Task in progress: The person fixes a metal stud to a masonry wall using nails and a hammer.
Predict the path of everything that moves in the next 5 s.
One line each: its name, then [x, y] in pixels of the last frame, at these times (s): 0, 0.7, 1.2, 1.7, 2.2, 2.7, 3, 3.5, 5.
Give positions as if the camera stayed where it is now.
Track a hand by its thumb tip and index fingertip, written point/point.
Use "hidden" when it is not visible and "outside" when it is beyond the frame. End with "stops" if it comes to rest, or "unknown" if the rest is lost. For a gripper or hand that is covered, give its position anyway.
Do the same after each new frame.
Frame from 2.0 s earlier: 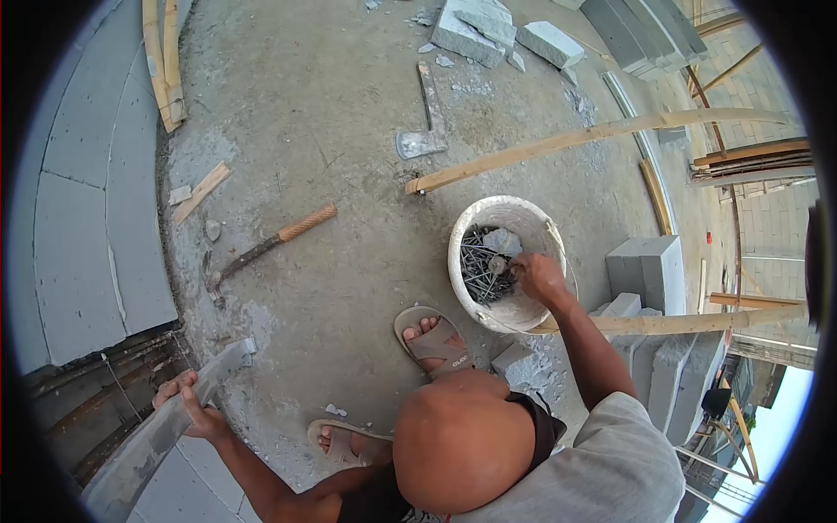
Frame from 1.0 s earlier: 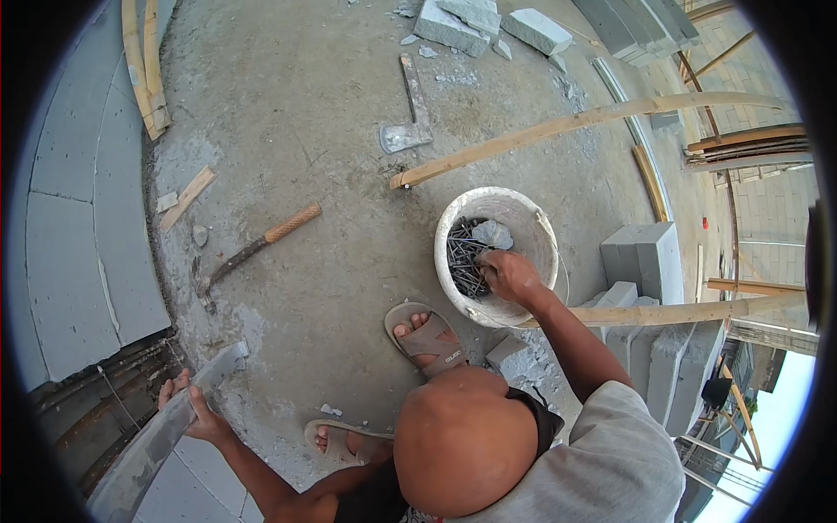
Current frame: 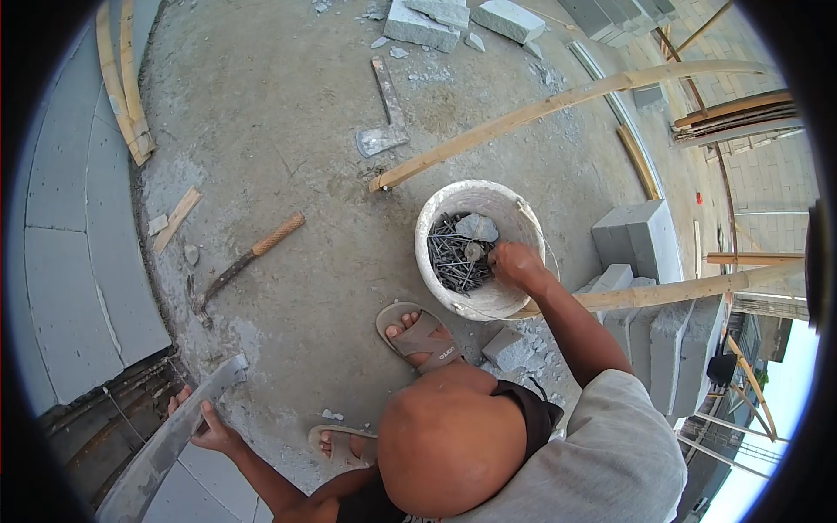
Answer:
claw hammer with wooden handle: [246, 258] [246, 258] [246, 258] [246, 258] [246, 258] [249, 262] [262, 290] [290, 363] [297, 376]
steel nail: hidden [488, 258] [504, 247] [270, 366] [247, 365] [242, 361] stops
left hand: [202, 401]/[173, 397] [210, 397]/[180, 391] [253, 403]/[232, 408] [280, 377]/[269, 366] [244, 369]/[248, 365] [239, 364]/[243, 362] [239, 362]/[241, 361] [237, 360]/[240, 356] [238, 362]/[240, 363]
right hand: [498, 264]/[499, 268] [486, 267]/[491, 263] [493, 256]/[504, 252] [272, 360]/[278, 351] [246, 367]/[253, 360] [252, 274]/[239, 256] [270, 310]/[267, 295] [290, 393]/[307, 383] [296, 404]/[310, 400]

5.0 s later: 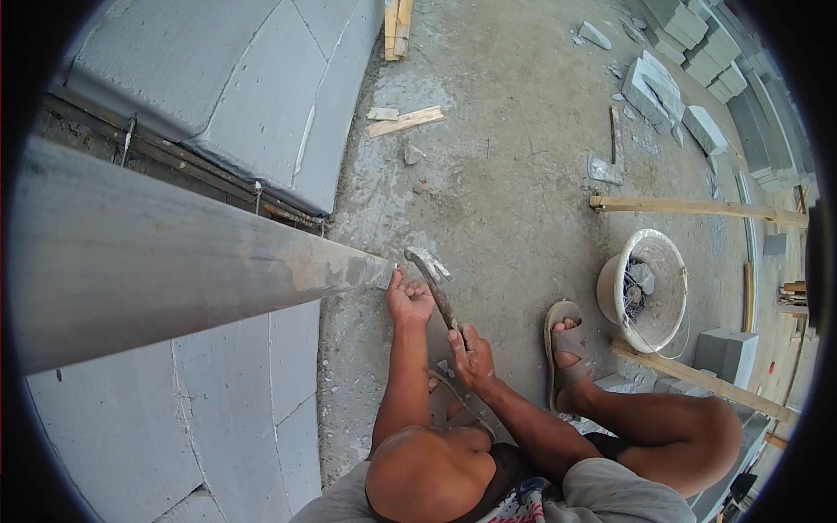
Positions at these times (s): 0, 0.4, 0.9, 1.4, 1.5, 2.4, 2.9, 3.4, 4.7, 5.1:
claw hammer with wooden handle: [447, 314] [449, 315] [454, 310] [447, 312] [448, 315] [436, 321] [436, 315] [441, 319] [440, 311] [468, 312]
left hand: [395, 269]/[400, 271] [395, 269]/[400, 270] [343, 317]/[298, 281] [300, 223]/[247, 198] [264, 220]/[230, 222] [255, 234]/[209, 216] [252, 230]/[202, 215] [261, 228]/[210, 215] [252, 224]/[205, 214] [281, 236]/[252, 215]
right hand: [453, 332]/[458, 338] [455, 333]/[460, 338] [459, 325]/[464, 333] [449, 334]/[453, 339] [449, 338]/[454, 343] [441, 340]/[451, 343] [438, 332]/[448, 336] [440, 338]/[448, 342] [444, 323]/[457, 331] [469, 330]/[485, 322]

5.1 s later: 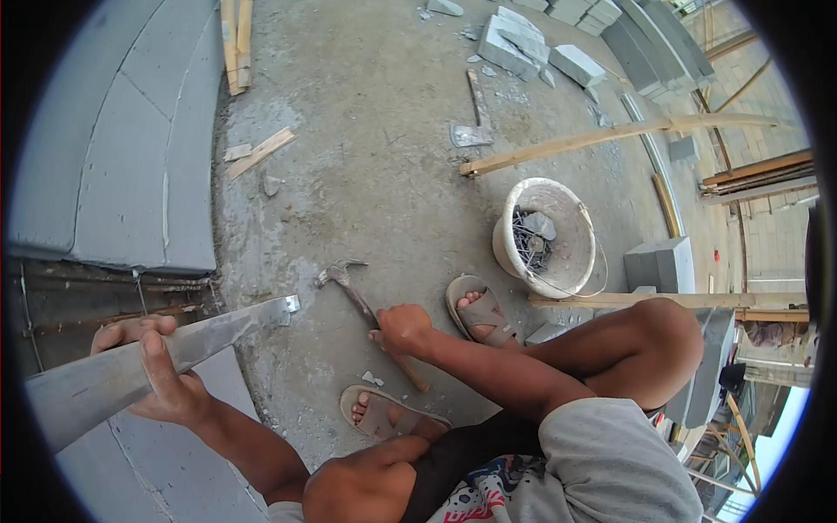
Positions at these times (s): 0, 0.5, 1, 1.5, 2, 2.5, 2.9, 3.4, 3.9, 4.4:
claw hammer with wooden handle: [370, 319] [375, 327] [375, 327] [375, 327] [375, 327] [375, 327] [375, 327] [375, 327] [389, 304] [325, 330]
steel nail: hidden hidden hidden [562, 248] [489, 215] [332, 343] [276, 328] [275, 322] [272, 325] hidden
left hand: [144, 333]/[120, 320] [206, 326]/[146, 302] [203, 332]/[155, 311] [222, 335]/[172, 306] [249, 364]/[181, 359] [324, 349]/[324, 339] [278, 329]/[275, 328] [282, 324]/[277, 324] [281, 326]/[277, 327] [280, 330]/[276, 330]
right hand: [374, 338]/[389, 324] [545, 208]/[548, 205] [555, 254]/[555, 258] [575, 250]/[575, 253] [505, 226]/[507, 226] [335, 347]/[339, 341] [410, 326]/[408, 307] [362, 339]/[384, 312] [387, 323]/[389, 306] [341, 341]/[312, 329]

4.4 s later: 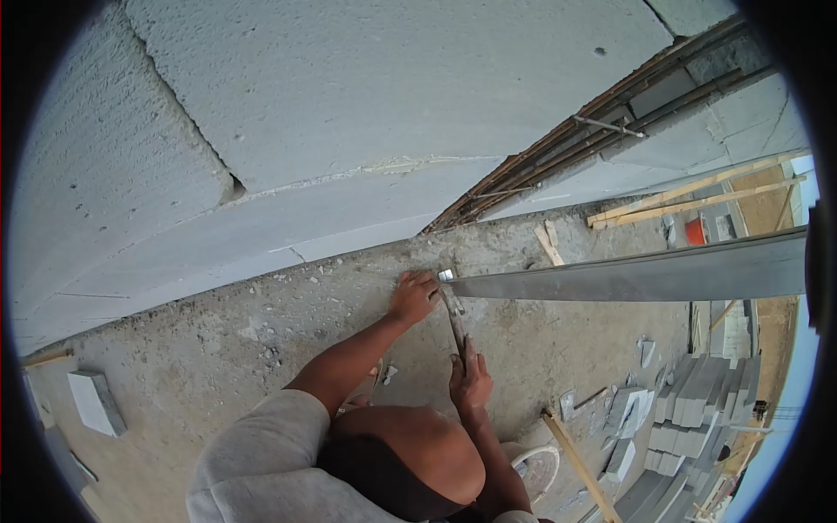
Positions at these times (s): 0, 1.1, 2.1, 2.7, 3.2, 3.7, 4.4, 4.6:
left hand: [438, 292]/[437, 287] [431, 295]/[436, 289] [585, 324]/[608, 265] [578, 318]/[595, 286] [580, 316]/[596, 285] [580, 314]/[598, 284] [581, 317]/[595, 284] [579, 316]/[591, 289]

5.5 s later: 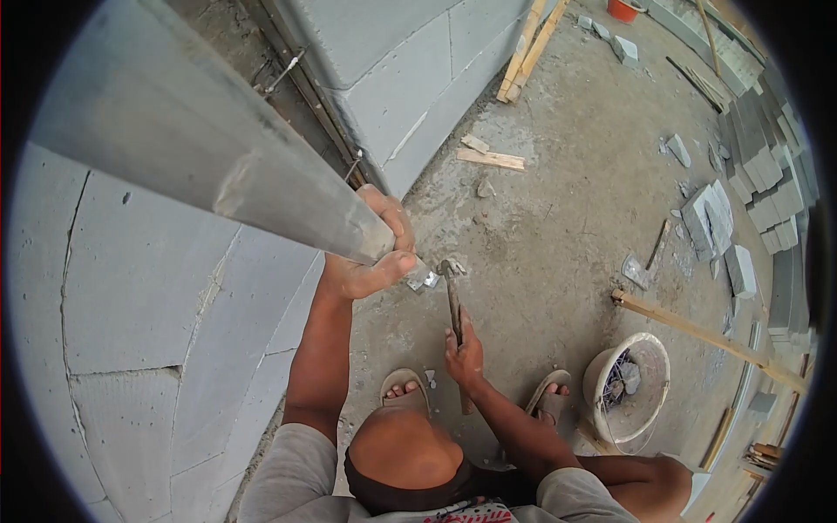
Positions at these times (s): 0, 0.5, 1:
left hand: [411, 257]/[392, 235] [421, 254]/[389, 219] [424, 245]/[397, 212]

